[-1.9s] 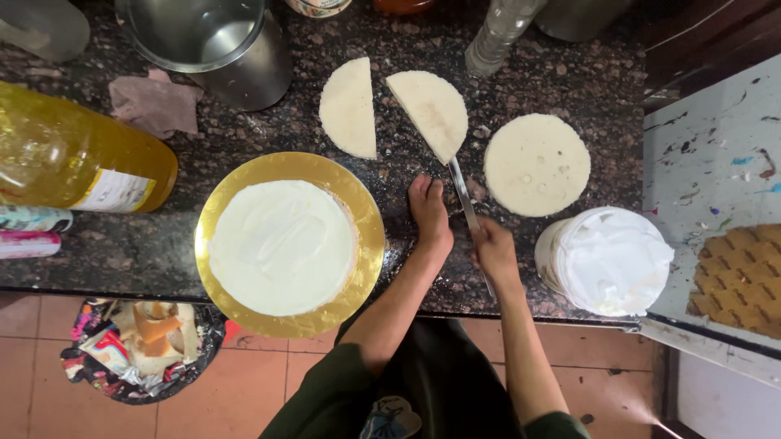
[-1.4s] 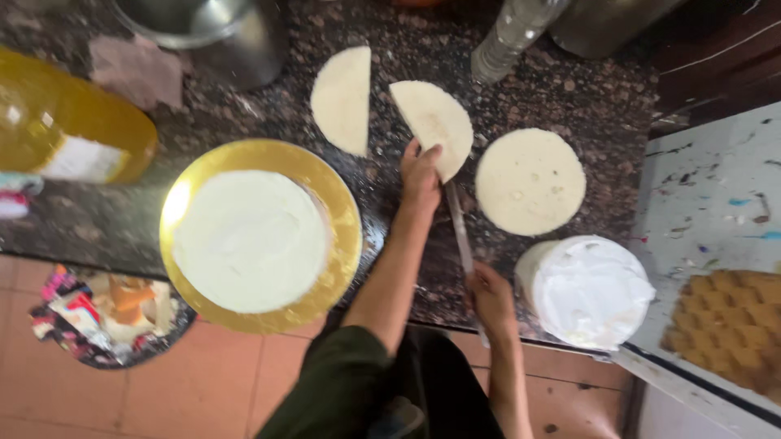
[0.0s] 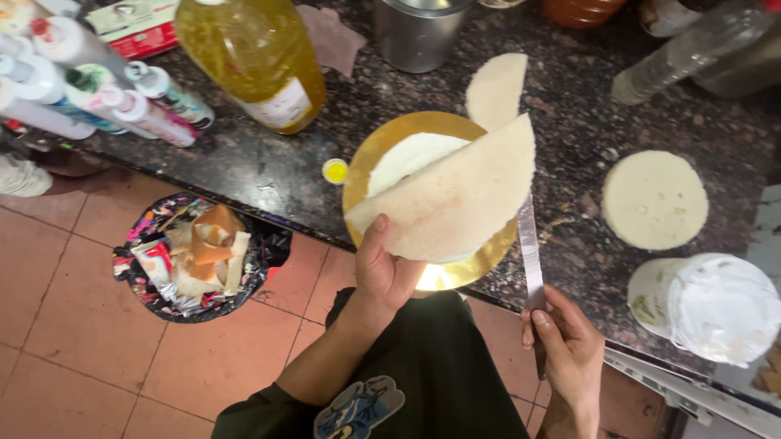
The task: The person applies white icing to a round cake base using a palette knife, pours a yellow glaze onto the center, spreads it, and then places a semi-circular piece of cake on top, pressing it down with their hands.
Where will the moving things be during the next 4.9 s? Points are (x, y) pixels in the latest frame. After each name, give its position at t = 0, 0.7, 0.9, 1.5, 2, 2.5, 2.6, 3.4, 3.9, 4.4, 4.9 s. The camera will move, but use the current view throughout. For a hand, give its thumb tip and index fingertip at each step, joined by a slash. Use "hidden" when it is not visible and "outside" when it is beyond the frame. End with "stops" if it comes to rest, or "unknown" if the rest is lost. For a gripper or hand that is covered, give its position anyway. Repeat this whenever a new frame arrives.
steel palette knife with dark handle: (533, 278) (502, 316) (500, 325) (508, 313) (514, 321) (518, 311) (525, 309) (555, 256) (513, 215) (553, 248) (557, 338)
semicircular sponge cake slice: (454, 198) (405, 245) (413, 248) (419, 225) (416, 231) (417, 231) (414, 229) (383, 220) stops
semicircular sponge cake slice: (495, 89) (495, 89) (495, 89) (495, 89) (495, 89) (495, 89) (495, 89) (495, 89) (495, 89) (481, 117) (534, 302)
left hand: (385, 219)/(410, 183) (359, 212)/(381, 194) (363, 207)/(387, 189) (357, 190)/(385, 173) (360, 221)/(363, 190) (362, 219)/(357, 181) (365, 213)/(359, 175) (365, 176)/(360, 138) (506, 233)/(490, 216) (490, 146)/(466, 143) (504, 311)/(502, 292)
right hand: (539, 314)/(543, 284) (524, 359)/(522, 331) (520, 368)/(515, 340) (527, 346)/(518, 319) (529, 344)/(519, 319) (536, 335)/(528, 309) (544, 329)/(533, 307) (565, 279)/(558, 261) (518, 222)/(508, 210) (567, 279)/(557, 261) (572, 357)/(561, 338)

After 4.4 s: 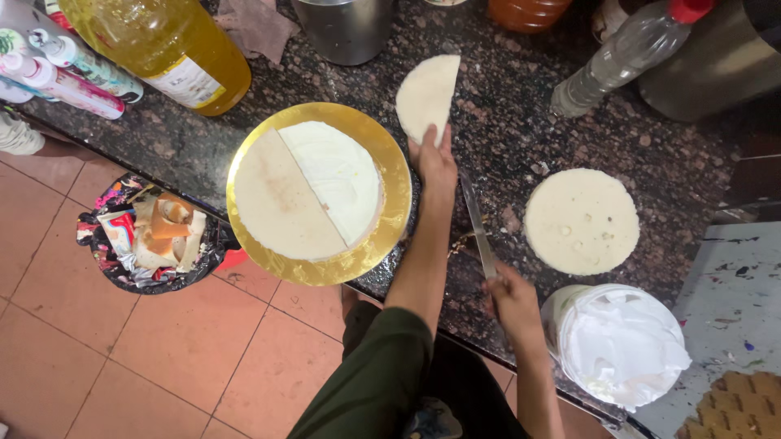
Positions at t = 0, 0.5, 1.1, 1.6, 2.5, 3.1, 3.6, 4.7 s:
steel palette knife with dark handle: (483, 248) (482, 343) (481, 361) (401, 247) (406, 245) (478, 277) hidden hidden
semicircular sponge cake slice: (427, 98) (450, 301) (404, 276) (305, 150) (316, 153) (298, 150) stops
left hand: (436, 130)/(416, 125) (413, 307)/(422, 287) (366, 256)/(375, 220) (289, 109)/(294, 90) (296, 126)/(287, 86) (330, 194)/(328, 134) (301, 206)/(276, 145) (312, 229)/(290, 165)
right hand: (491, 283)/(487, 262) (491, 364)/(487, 344) (495, 398)/(496, 365) (424, 268)/(421, 241) (419, 260)/(414, 231) (486, 307)/(486, 283) (393, 177)/(400, 145) (313, 134)/(303, 98)

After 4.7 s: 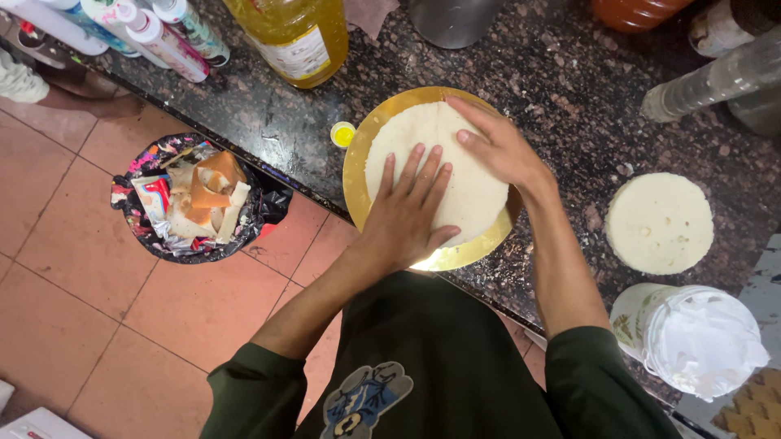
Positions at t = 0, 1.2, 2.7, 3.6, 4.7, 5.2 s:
left hand: (456, 230)/(442, 165) (450, 193)/(444, 130) (404, 152)/(402, 112) (416, 135)/(415, 93) (421, 129)/(426, 87) (412, 129)/(414, 94)
right hand: (460, 135)/(449, 98) (445, 159)/(461, 107) (404, 157)/(427, 105) (429, 154)/(461, 104) (452, 138)/(489, 91) (436, 142)/(469, 85)

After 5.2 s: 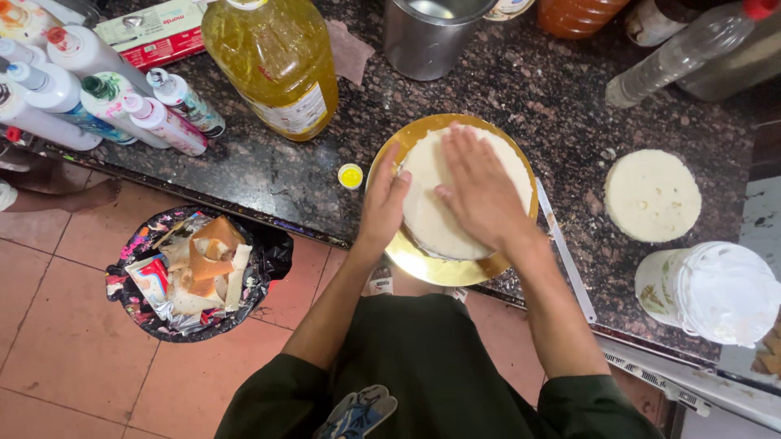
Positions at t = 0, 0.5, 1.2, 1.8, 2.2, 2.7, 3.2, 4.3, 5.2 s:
steel palette knife with dark handle: (565, 252) (565, 252) (565, 252) (565, 252) (565, 252) (548, 252) (549, 238) (477, 104) (443, 113)
left hand: (409, 178)/(401, 147) (413, 181)/(406, 149) (466, 220)/(445, 159) (464, 224)/(448, 163) (485, 230)/(473, 166) (485, 230)/(475, 171) (482, 235)/(478, 178) (382, 238)/(385, 218) (396, 248)/(407, 233)
right hand: (439, 186)/(454, 131) (419, 208)/(424, 158) (458, 180)/(461, 134) (460, 187)/(465, 141) (552, 203)/(566, 186) (547, 265)/(556, 264) (552, 247)/(555, 242) (543, 113)/(505, 109) (437, 165)/(439, 168)

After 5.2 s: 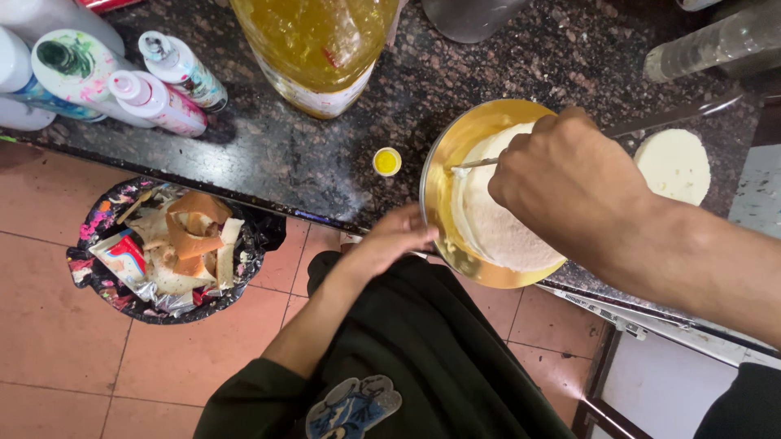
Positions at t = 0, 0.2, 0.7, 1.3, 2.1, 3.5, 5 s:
steel palette knife with dark handle: (598, 138) (589, 152) (586, 210) (617, 278) (581, 277) (595, 219) (595, 219)
small pinkish-grey cloth: (395, 22) (395, 22) (395, 22) (395, 22) (395, 22) outside (309, 195)
left hand: (436, 237)/(443, 217) (419, 188)/(420, 174) (415, 190)/(420, 182) (418, 205)/(424, 202) (391, 188)/(399, 183) outside (268, 173)/(263, 150)
right hand: (553, 187)/(553, 188) (551, 196)/(549, 197) (550, 227)/(550, 224) (574, 289)/(581, 269) (569, 296)/(565, 267) (707, 260)/(711, 243) (351, 158)/(330, 138)

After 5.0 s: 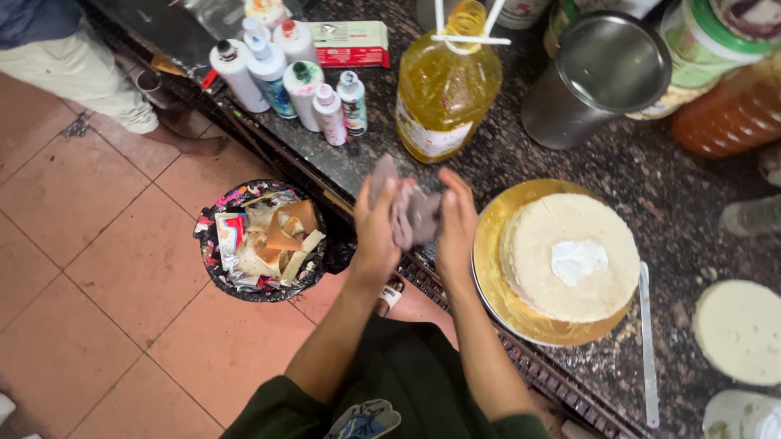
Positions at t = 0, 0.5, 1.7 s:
small pinkish-grey cloth: (410, 210) (403, 191) (382, 190)
left hand: (389, 185)/(389, 173) (385, 194)/(405, 177) (390, 203)/(408, 181)
right hand: (452, 192)/(439, 179) (408, 206)/(422, 181) (470, 185)/(438, 165)

